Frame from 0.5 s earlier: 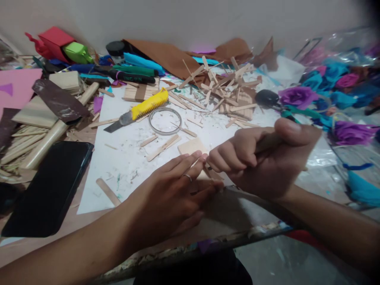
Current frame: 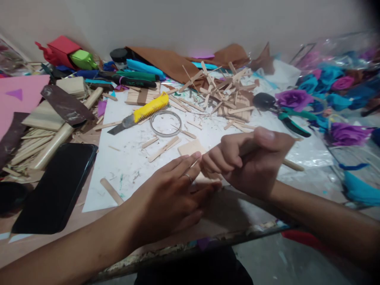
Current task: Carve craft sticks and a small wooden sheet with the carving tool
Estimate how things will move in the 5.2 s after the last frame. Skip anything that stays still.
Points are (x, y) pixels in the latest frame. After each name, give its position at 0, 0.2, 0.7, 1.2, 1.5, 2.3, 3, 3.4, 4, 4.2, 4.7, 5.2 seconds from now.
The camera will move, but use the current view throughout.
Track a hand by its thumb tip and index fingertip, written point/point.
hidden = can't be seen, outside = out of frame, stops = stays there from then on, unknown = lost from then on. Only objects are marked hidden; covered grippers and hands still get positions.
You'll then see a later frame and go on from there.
wooden-handled carving tool: (242, 150) (247, 146) (261, 150) (255, 147) (255, 147) (244, 158) (255, 137) (246, 135) (224, 139) (239, 136) (246, 135) (246, 135)
left hand: (205, 210)/(220, 183) (205, 210)/(219, 183) (204, 210)/(221, 184) (206, 212)/(217, 186) (207, 214)/(218, 186) (209, 215)/(219, 186) (204, 211)/(217, 188) (204, 211)/(216, 187) (206, 210)/(218, 187) (204, 212)/(217, 189) (202, 217)/(219, 190) (202, 218)/(219, 190)
right hand: (285, 104)/(249, 167) (297, 94)/(257, 163) (286, 119)/(268, 167) (290, 117)/(265, 161) (303, 105)/(263, 159) (249, 142)/(252, 171) (307, 84)/(265, 151) (290, 83)/(247, 154) (250, 94)/(224, 143) (302, 77)/(245, 150) (300, 86)/(256, 148) (297, 90)/(254, 148)

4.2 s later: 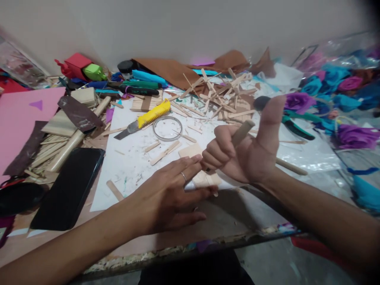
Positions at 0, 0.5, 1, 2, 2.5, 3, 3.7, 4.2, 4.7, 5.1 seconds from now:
wooden-handled carving tool: (234, 141) (241, 140) (241, 139) (240, 140) (242, 143) (219, 132) (218, 139) stops
wooden craft stick: (208, 180) (206, 178) (206, 178) (206, 178) (206, 179) (207, 182) (197, 177) (196, 176) (193, 180) (200, 179)
left hand: (203, 214)/(217, 192) (201, 219)/(218, 193) (201, 220)/(217, 193) (201, 223)/(217, 193) (201, 223)/(215, 190) (199, 220)/(211, 184) (189, 189)/(197, 171) (189, 184)/(193, 171) (192, 184)/(192, 184) (195, 184)/(191, 191)
right hand: (289, 87)/(239, 154) (287, 94)/(251, 153) (286, 98)/(249, 152) (282, 100)/(249, 152) (267, 108)/(249, 153) (204, 146)/(208, 142) (212, 183)/(204, 176) (211, 182)/(207, 184) (208, 185)/(209, 191) (199, 195)/(202, 186)

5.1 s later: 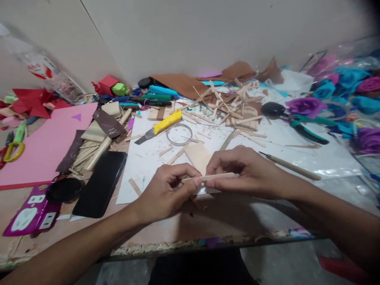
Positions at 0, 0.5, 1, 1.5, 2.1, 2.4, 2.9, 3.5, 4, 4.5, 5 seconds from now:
wooden craft stick: (209, 177) (208, 185) (203, 189) (208, 188) (200, 184) (212, 177) (210, 180) (210, 168) (208, 164) (208, 166) (202, 162)
left hand: (204, 180)/(201, 188) (204, 187)/(202, 196) (205, 191)/(201, 201) (206, 189)/(201, 200) (202, 188)/(203, 192) (196, 190)/(203, 178) (190, 185)/(199, 178) (199, 182)/(200, 186) (202, 177)/(197, 178) (201, 175)/(201, 172) (197, 175)/(200, 167)
right hand: (208, 190)/(211, 183) (204, 198)/(211, 188) (208, 199)/(214, 199) (209, 196)/(211, 190) (206, 175)/(210, 179) (204, 188)/(205, 178) (201, 185)/(200, 180) (204, 185)/(201, 180) (201, 178)/(203, 180) (208, 170)/(208, 176) (203, 168)/(206, 170)

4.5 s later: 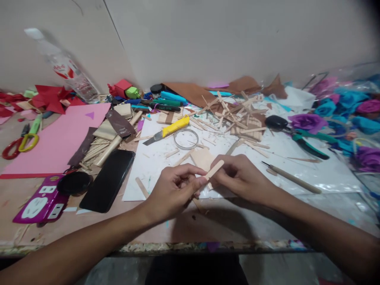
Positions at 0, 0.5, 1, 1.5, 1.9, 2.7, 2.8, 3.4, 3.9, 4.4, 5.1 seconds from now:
wooden-handled carving tool: (232, 148) (232, 148) (225, 153) (246, 148) (243, 154) (232, 155) (230, 155) (226, 151) (262, 148) (219, 163) (215, 166)
wooden craft stick: (213, 170) (208, 166) (209, 166) (212, 171) (213, 172) (214, 177) (213, 177) (214, 177) (216, 169) (204, 167) (203, 169)
left hand: (207, 179)/(206, 176) (202, 178)/(206, 171) (199, 180)/(206, 179) (201, 181)/(209, 177) (199, 183)/(210, 180) (204, 187)/(213, 183) (203, 185)/(216, 180) (205, 191)/(212, 180) (201, 179)/(211, 174) (198, 170)/(204, 170) (199, 171)/(205, 172)
right hand: (213, 175)/(212, 181) (208, 172)/(211, 174) (230, 154)/(229, 155) (276, 114)/(250, 151) (278, 109)/(255, 161) (236, 140)/(251, 164) (232, 137)/(248, 161) (226, 134)/(242, 161) (261, 137)/(267, 158) (212, 171)/(210, 170) (210, 169)/(209, 171)

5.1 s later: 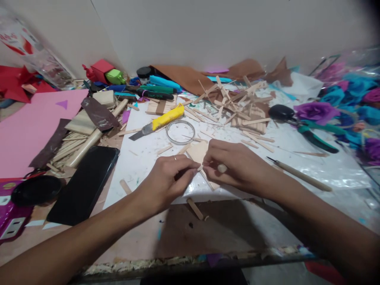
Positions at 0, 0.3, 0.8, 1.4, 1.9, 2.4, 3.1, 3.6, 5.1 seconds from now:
wooden-handled carving tool: (217, 166) (216, 166) (213, 169) (213, 170) (211, 171) (212, 170) (214, 170) (207, 175) (224, 166)
left hand: (196, 170)/(203, 172) (197, 171)/(204, 172) (197, 172)/(203, 174) (196, 171)/(202, 172) (196, 172)/(201, 175) (197, 173)/(201, 175) (198, 173)/(203, 175) (198, 176)/(202, 179) (187, 171)/(198, 160)
right hand: (209, 168)/(208, 170) (209, 167)/(208, 168) (210, 168)/(208, 167) (208, 168)/(206, 169) (208, 170)/(206, 171) (207, 170)/(208, 171) (209, 170)/(208, 173) (207, 173)/(210, 175) (209, 162)/(202, 160)

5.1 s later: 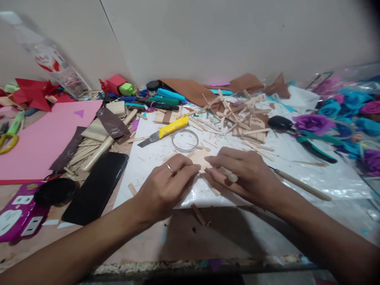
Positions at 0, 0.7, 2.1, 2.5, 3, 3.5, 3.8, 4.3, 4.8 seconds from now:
wooden-handled carving tool: (226, 173) (220, 175) (227, 170) (274, 149) (270, 154) (271, 159) (261, 168) (256, 169) (248, 169)
wooden craft stick: (202, 170) (203, 171) (212, 179) (212, 179) (211, 178) (213, 183) stops
left hand: (191, 176)/(202, 167) (197, 179)/(201, 175) (206, 190)/(211, 178) (211, 212)/(222, 186) (212, 214)/(225, 186) (206, 228)/(223, 198) (207, 227)/(224, 197) (208, 228)/(224, 196) (211, 230)/(225, 196)
right hand: (212, 169)/(206, 167) (211, 175)/(208, 177) (219, 176)/(212, 167) (306, 114)/(274, 163) (317, 109)/(279, 165) (330, 113)/(282, 171) (282, 134)/(275, 178) (269, 150)/(273, 179) (249, 148)/(264, 179)

